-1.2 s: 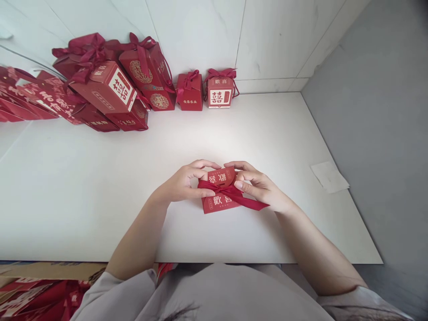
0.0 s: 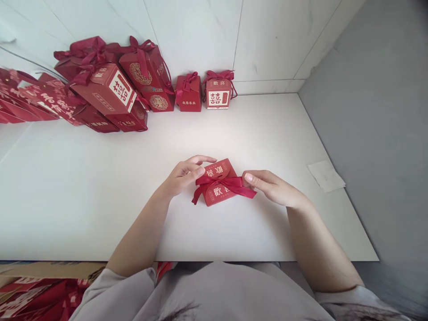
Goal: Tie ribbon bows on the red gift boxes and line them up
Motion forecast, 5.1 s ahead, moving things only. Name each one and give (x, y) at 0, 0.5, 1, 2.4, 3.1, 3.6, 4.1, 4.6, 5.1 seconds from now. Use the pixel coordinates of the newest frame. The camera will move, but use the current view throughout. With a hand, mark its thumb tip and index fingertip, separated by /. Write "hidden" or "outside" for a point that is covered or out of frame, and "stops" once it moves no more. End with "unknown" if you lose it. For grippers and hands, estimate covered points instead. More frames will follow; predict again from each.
left hand: (207, 169)/(211, 180) (215, 181)/(217, 181) (216, 182)/(216, 182) (203, 173)/(201, 171) (207, 179)/(200, 186) (210, 166)/(214, 178) (210, 163)/(215, 173) (203, 162)/(208, 174) (203, 158)/(210, 161)
right hand: (243, 176)/(248, 191) (238, 199)/(248, 206) (240, 203)/(247, 210) (237, 180)/(241, 183) (242, 182)/(245, 188) (252, 199)/(250, 201) (260, 203)/(256, 206) (241, 178)/(260, 182) (245, 181)/(263, 183)

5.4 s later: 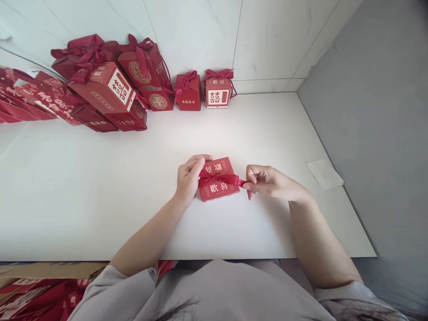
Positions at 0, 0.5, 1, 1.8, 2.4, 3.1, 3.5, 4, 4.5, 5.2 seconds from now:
red gift box with ribbon bow: (218, 179) (217, 179) (223, 180) (226, 187) (231, 192) (231, 193) (230, 194) stops
left hand: (204, 157)/(211, 164) (184, 157)/(183, 168) (205, 182)/(206, 180) (213, 204)/(195, 207) (212, 211)/(196, 208) (216, 211)/(199, 210) (212, 211)/(194, 206) (199, 203)/(195, 195) (211, 186)/(214, 176) (219, 192)/(212, 198)
right hand: (244, 187)/(258, 184) (247, 170)/(241, 170) (238, 183)/(242, 193) (245, 182)/(250, 193) (239, 175)/(245, 189) (251, 165)/(243, 188) (242, 176)/(233, 184) (265, 212)/(238, 166) (261, 176)/(244, 173) (242, 186)/(242, 197)

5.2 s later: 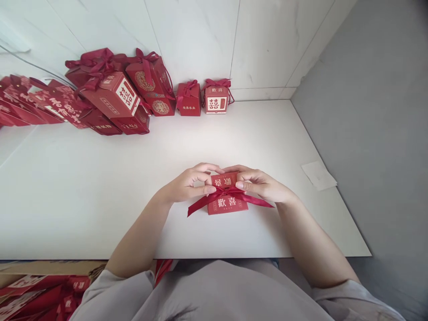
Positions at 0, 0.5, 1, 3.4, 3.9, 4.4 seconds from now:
red gift box with ribbon bow: (226, 193) (224, 191) (224, 192) (213, 153) stops
left hand: (216, 189)/(210, 195) (215, 188)/(210, 194) (214, 186)/(204, 193) (198, 154)/(203, 147) (197, 154)/(204, 147) (197, 156)/(200, 146)

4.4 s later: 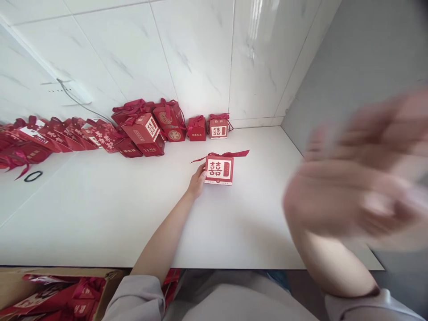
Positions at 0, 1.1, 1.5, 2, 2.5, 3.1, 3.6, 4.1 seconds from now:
red gift box with ribbon bow: (219, 169) (215, 168) (213, 168) (212, 168) (212, 168) (210, 167) (216, 168) (226, 163)
left hand: (205, 170)/(207, 163) (207, 174)/(210, 166) (202, 172)/(209, 167) (201, 170)/(209, 167) (195, 168)/(208, 168) (195, 165)/(207, 165) (197, 165)/(215, 167) (205, 171)/(217, 170)

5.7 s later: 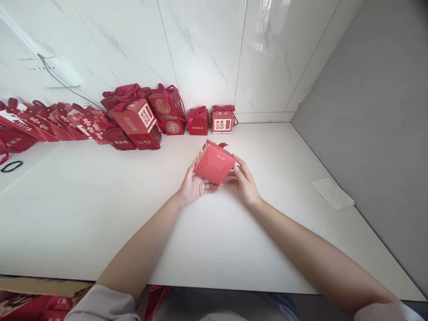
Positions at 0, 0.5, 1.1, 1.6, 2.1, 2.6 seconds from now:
red gift box with ribbon bow: (215, 163) (218, 160) (220, 171) (220, 169) (222, 172) (210, 174)
left hand: (194, 160)/(220, 173) (208, 171)/(213, 163) (218, 187)/(216, 170) (216, 184)/(213, 166) (202, 170)/(203, 155) (172, 147)/(177, 139)
right hand: (235, 166)/(232, 155) (241, 165)/(236, 159) (239, 171)/(235, 168) (238, 170)/(234, 165) (242, 168)/(239, 176) (244, 163)/(241, 177)

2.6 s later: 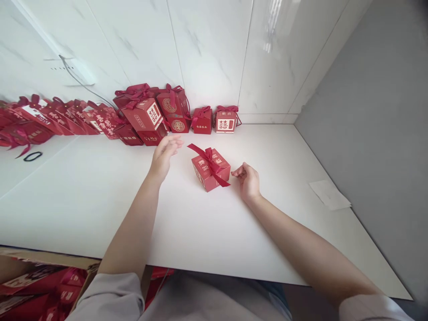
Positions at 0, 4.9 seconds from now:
right hand: (244, 161)/(240, 174) (230, 170)/(231, 183)

